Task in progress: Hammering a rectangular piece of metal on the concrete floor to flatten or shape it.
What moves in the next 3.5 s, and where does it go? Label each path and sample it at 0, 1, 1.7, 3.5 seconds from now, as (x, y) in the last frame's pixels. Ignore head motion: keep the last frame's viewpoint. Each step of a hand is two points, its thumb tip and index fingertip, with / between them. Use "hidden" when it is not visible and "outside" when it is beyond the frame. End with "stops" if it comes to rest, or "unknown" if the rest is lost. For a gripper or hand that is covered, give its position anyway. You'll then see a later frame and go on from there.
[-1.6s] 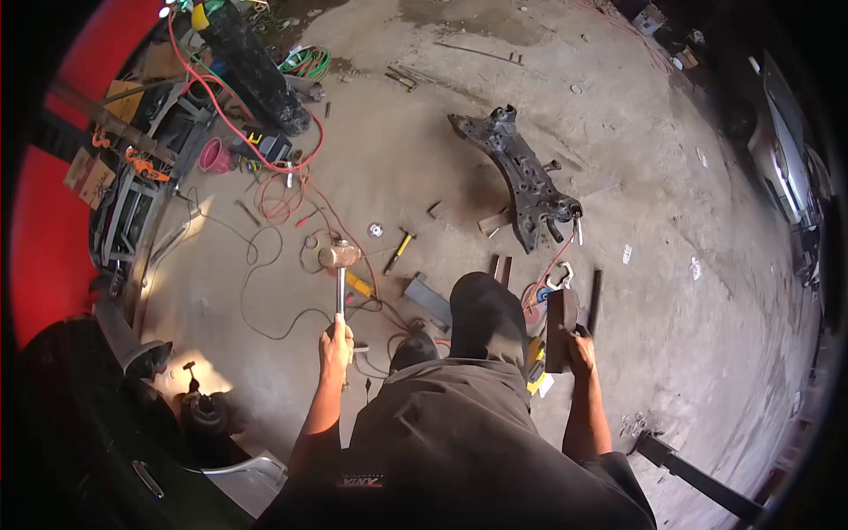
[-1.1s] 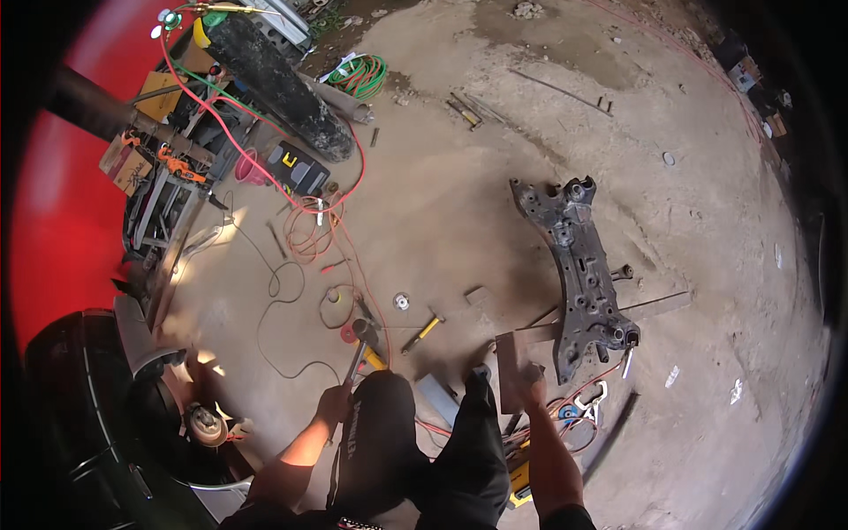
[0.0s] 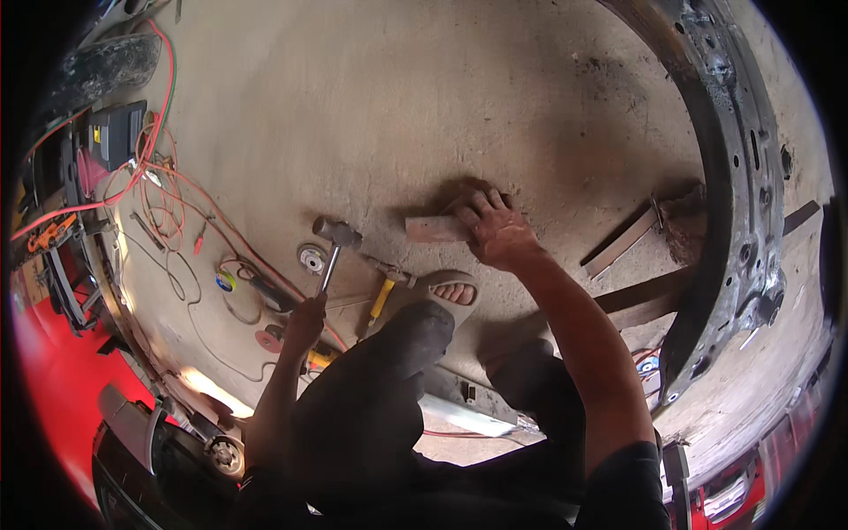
sledgehammer with steel handle: (331, 257) (411, 212) (61, 293) (176, 202)
rusty rectangular metal piece: (444, 228) (459, 202) (432, 186) (467, 210)
left hand: (320, 305)/(324, 297) (391, 268)/(379, 271) unknown
right hand: (472, 238)/(461, 205) (458, 213)/(477, 176) (445, 204)/(471, 176) (478, 230)/(504, 199)

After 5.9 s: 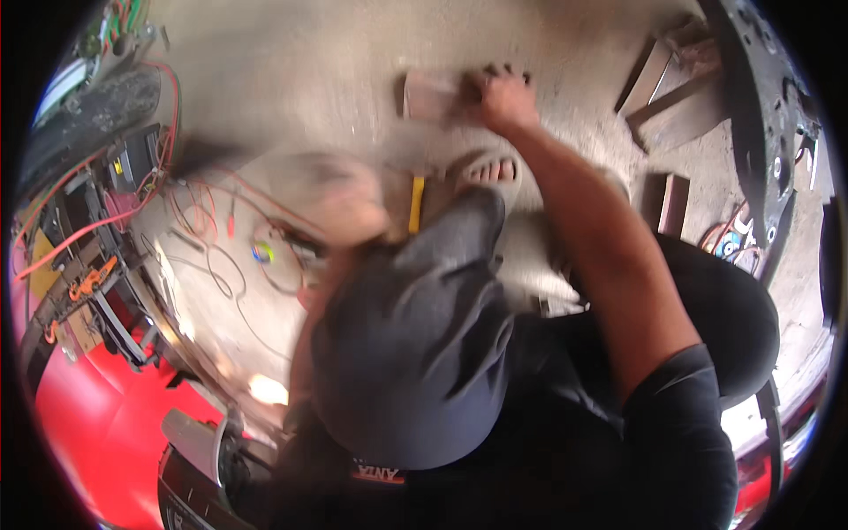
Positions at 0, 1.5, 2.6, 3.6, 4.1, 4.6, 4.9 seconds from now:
sledgehammer with steel handle: (252, 166) (437, 107) (577, 69) (515, 16) (549, 16) (508, 19) hidden
rusty rectangular metal piece: (447, 98) (431, 34) (479, 8) (485, 12) (479, 7) (475, 13) (479, 2)
left hand: (313, 211)/(310, 212) (433, 177)/(428, 171) (464, 53)/(446, 23) (470, 53)/(447, 16) (466, 54)/(442, 17) (471, 52)/(445, 17) (464, 50)/(437, 14)
right hand: (458, 114)/(466, 79) (451, 113)/(465, 114) (591, 140)/(585, 165) (548, 68)/(564, 97) (566, 86)/(575, 117) (549, 68)/(561, 97) unknown

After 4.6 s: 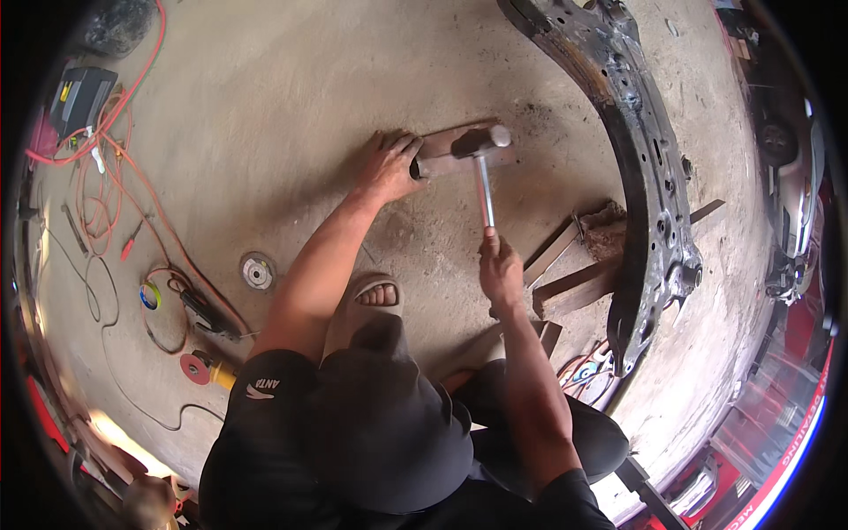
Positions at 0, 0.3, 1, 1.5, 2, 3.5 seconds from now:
sledgehammer with steel handle: (482, 172) (760, 301) (560, 197) (544, 177) (668, 230) (601, 179)
rusty rectangular metal piece: (453, 150) (464, 143) (474, 124) (476, 123) (470, 131) (433, 154)
left hand: (427, 179)/(422, 137) (423, 175)/(418, 131) (451, 167)/(440, 112) (447, 157)/(444, 109) (432, 158)/(432, 106) (412, 187)/(409, 130)
right hand: (498, 230)/(492, 251) (711, 296)/(661, 259) (538, 259)/(519, 278) (528, 241)/(510, 269) (575, 242)/(552, 238) (571, 245)/(547, 263)

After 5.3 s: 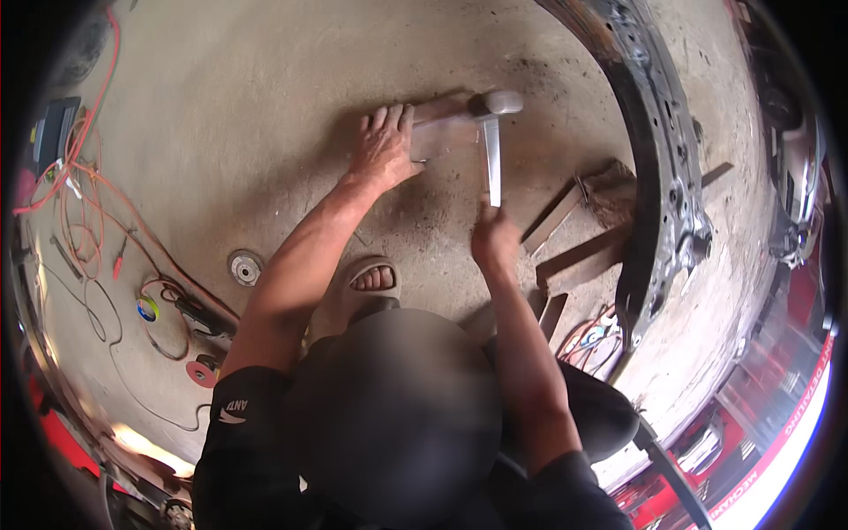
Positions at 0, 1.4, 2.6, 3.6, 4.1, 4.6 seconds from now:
sledgehammer with steel handle: (492, 139) (504, 171) (251, 185) (306, 292) (303, 290) (302, 265)
rusty rectangular metal piece: (441, 123) (393, 118) (347, 139) (349, 143) (367, 134) (361, 141)
left hand: (412, 163)/(398, 106) (382, 147)/(375, 129) (279, 194)/(279, 191) (309, 321)/(313, 303) (316, 319)/(318, 307) (304, 326)/(306, 317)
right hand: (508, 199)/(512, 201) (501, 236)/(490, 260) (357, 218)/(360, 211) (364, 126)/(344, 88) (391, 137)/(389, 121) (375, 149)/(386, 128)

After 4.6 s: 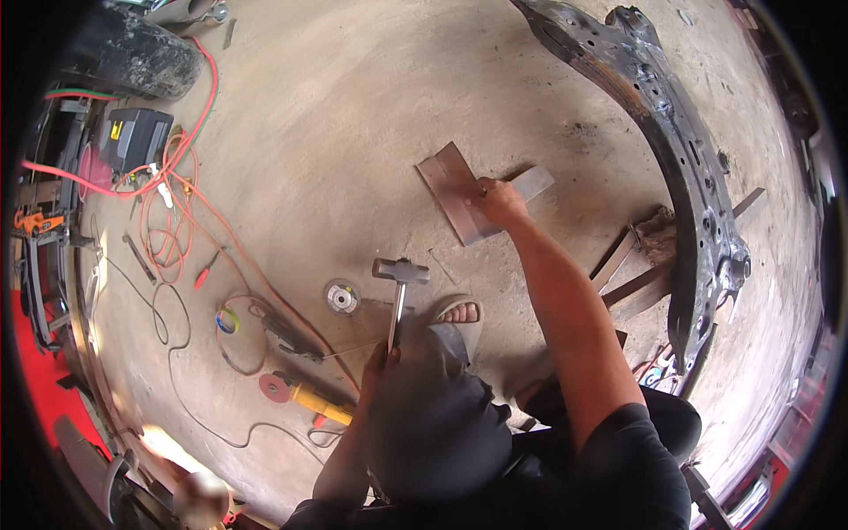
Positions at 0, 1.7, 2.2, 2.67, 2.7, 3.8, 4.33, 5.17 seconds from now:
sledgehammer with steel handle: (399, 298) (68, 114) (364, 181) (382, 182) (419, 228) (203, 206) hidden (523, 235)
rusty rectangular metal piece: (460, 193) (441, 177) stops
left hand: (395, 351)/(396, 345) (55, 156)/(69, 157) (358, 248)/(349, 254) (402, 247)/(377, 240) (396, 255)/(373, 249) (254, 318)/(266, 300) unknown
right hand: (469, 202)/(476, 186) (530, 258)/(534, 244) (542, 260)/(546, 244) (531, 255)/(533, 241) (535, 258)/(537, 244) (523, 279)/(525, 252) (588, 343)/(557, 275) (514, 296)/(512, 287)

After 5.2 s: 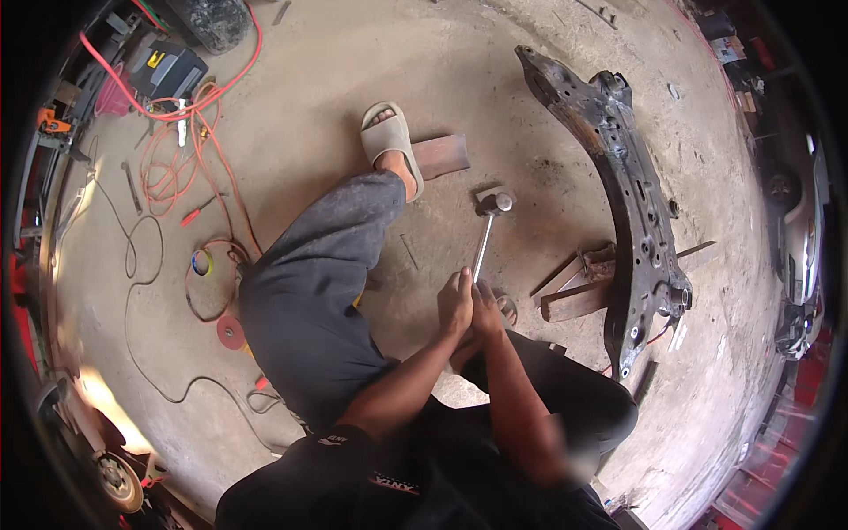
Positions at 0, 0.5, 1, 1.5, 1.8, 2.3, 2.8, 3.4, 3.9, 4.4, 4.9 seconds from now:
sledgehammer with steel handle: (485, 235) (478, 222) (557, 126) (668, 93) (497, 218) (519, 181) (713, 155) (637, 146) (477, 224) (468, 214) (633, 186)
left hand: (465, 270)/(471, 279) (452, 268)/(447, 258) (283, 188)/(283, 156) (289, 201)/(287, 164) (305, 221)/(294, 175) (323, 201)/(295, 158) (314, 204)/(303, 150) (307, 212)/(292, 152) (303, 219)/(298, 162) (290, 224)/(269, 171) (319, 218)/(298, 160)
right hand: (469, 284)/(468, 280) (479, 249)/(474, 274) (518, 178)/(525, 172) (675, 100)/(621, 113) (486, 248)/(485, 262) (504, 228)/(513, 225) (719, 160)/(662, 172) (609, 207)/(586, 227) (485, 261)/(490, 273) (462, 249)/(467, 268) (548, 202)/(557, 206)

